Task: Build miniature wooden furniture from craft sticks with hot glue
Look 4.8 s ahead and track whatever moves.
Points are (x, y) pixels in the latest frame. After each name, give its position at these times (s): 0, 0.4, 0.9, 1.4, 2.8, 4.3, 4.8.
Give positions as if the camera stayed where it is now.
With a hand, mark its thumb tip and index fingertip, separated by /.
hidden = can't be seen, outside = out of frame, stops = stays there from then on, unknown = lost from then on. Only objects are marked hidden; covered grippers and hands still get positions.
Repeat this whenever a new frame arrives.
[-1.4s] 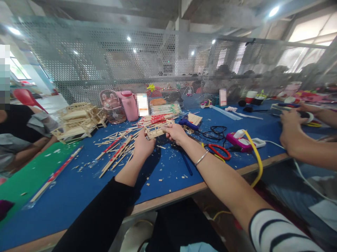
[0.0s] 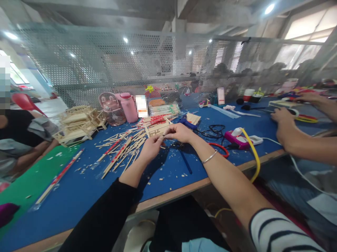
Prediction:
blue-handled cutting pliers: (184, 157) (184, 157) (184, 157) (185, 144) (178, 142) (181, 145) (179, 146)
left hand: (165, 136)/(165, 144) (166, 139)/(164, 143) (168, 138)/(166, 143) (175, 142)/(174, 147) (168, 133)/(169, 139) (172, 138)/(169, 147) (169, 137)/(164, 146)
right hand: (165, 138)/(165, 137) (180, 127)/(173, 118) (200, 149)/(203, 152) (186, 148)/(193, 155) (179, 156)/(178, 153) (187, 155)/(183, 156) (185, 159)/(176, 152)

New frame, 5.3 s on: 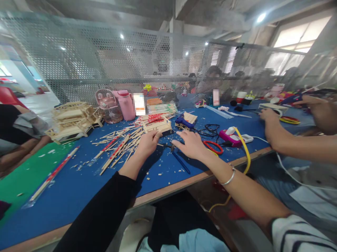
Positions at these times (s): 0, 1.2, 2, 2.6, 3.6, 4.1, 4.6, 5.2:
yellow-handled scissors: (210, 151) hidden (203, 148) (196, 148) (187, 150) (186, 151) (201, 149) hidden
thin wooden stick: (159, 132) (163, 127) (161, 133) (164, 133) (167, 132) (166, 133) (160, 132) (161, 133)
left hand: (162, 133)/(161, 140) (165, 131)/(165, 128) (164, 132)/(162, 132) (169, 132)/(167, 135) (169, 134)/(168, 138) (170, 136)/(169, 139) (163, 132)/(165, 132) (166, 133)/(165, 135)
right hand: (173, 142)/(176, 135) (164, 132)/(163, 118) (207, 155)/(203, 142) (193, 149)/(189, 140) (175, 149)/(182, 152) (175, 148)/(182, 153) (200, 146)/(199, 140) (192, 144)/(195, 146)

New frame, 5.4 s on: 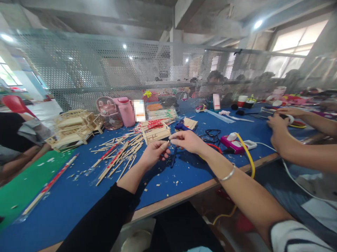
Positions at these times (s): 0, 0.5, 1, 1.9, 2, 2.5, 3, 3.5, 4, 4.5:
miniature wooden bench frame: (157, 134) (157, 134) (160, 131) (158, 134) (158, 134) (161, 139) stops
thin wooden stick: (166, 142) (153, 130) hidden hidden hidden hidden (157, 136) stops
left hand: (170, 143)/(169, 149) (143, 130)/(139, 124) (154, 139)/(157, 123) (151, 141)/(147, 130) (152, 141)/(146, 131) (147, 145)/(142, 133) (164, 144)/(158, 130) (157, 141)/(153, 130) (161, 142)/(156, 133) (155, 136)/(152, 130)
right hand: (172, 141)/(170, 141) (163, 137)/(163, 136) (159, 137)/(158, 136) (170, 128)/(169, 128) (169, 131)/(168, 131) (170, 127)/(170, 127) (160, 134)/(159, 136) (160, 133)/(164, 134) (160, 135)/(163, 135) (162, 132)/(165, 134)

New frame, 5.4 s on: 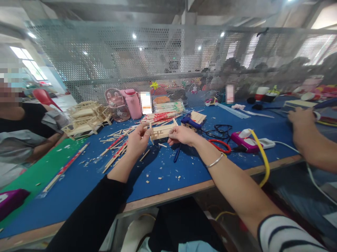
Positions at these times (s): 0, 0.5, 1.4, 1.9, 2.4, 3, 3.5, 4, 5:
miniature wooden bench frame: (163, 133) (165, 129) (166, 129) (164, 125) (162, 128) stops
left hand: (151, 130)/(150, 124) (155, 131)/(160, 116) (157, 139)/(158, 121) (162, 137)/(156, 122) (162, 142)/(156, 123) (160, 140)/(154, 122) (161, 138)/(156, 124) (160, 134)/(155, 124) (159, 136)/(156, 123)
right hand: (167, 136)/(169, 136) (165, 132)/(165, 132) (175, 134)/(176, 136) (176, 117)/(175, 119) (172, 121)/(169, 121) (164, 133)/(163, 133) (161, 134)/(161, 134) (160, 134)/(158, 132) (160, 133)/(162, 133)

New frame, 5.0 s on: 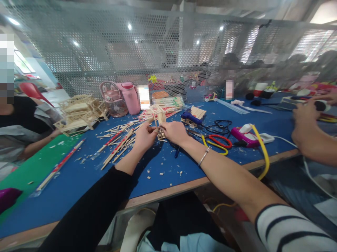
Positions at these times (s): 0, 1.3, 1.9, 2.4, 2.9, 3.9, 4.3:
miniature wooden bench frame: (161, 122) (162, 124) (161, 122) (169, 130) stops
blue hot glue gun: (191, 118) (189, 117) (198, 97) (202, 89) (195, 129) (190, 129) (188, 129)
left hand: (159, 132)/(155, 119) (149, 129)/(150, 126) (158, 130)/(157, 132) (159, 125)/(158, 122) (158, 131)/(155, 138) (161, 125)/(157, 139) (161, 126)/(157, 139)
right hand: (160, 128)/(162, 129) (189, 122)/(193, 117) (192, 101)/(193, 107) (200, 93)/(193, 95) (193, 137)/(191, 131) (190, 137)/(189, 125) (188, 137)/(188, 126)

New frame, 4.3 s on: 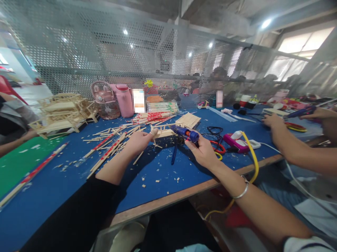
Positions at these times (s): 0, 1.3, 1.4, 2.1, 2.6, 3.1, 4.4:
blue hot glue gun: (187, 134) (188, 133) (188, 133) (187, 135) (188, 135) (189, 135) (189, 121)
left hand: (159, 130)/(153, 144) (158, 130)/(153, 144) (158, 130)/(152, 144) (159, 130)/(153, 143) (159, 130)/(153, 144) (159, 129)/(153, 143) (160, 140)/(152, 149)
right hand: (187, 142)/(185, 131) (187, 141)/(186, 131) (187, 141)/(186, 131) (187, 143)/(186, 134) (188, 143)/(186, 135) (189, 142)/(186, 135) (194, 120)/(191, 118)

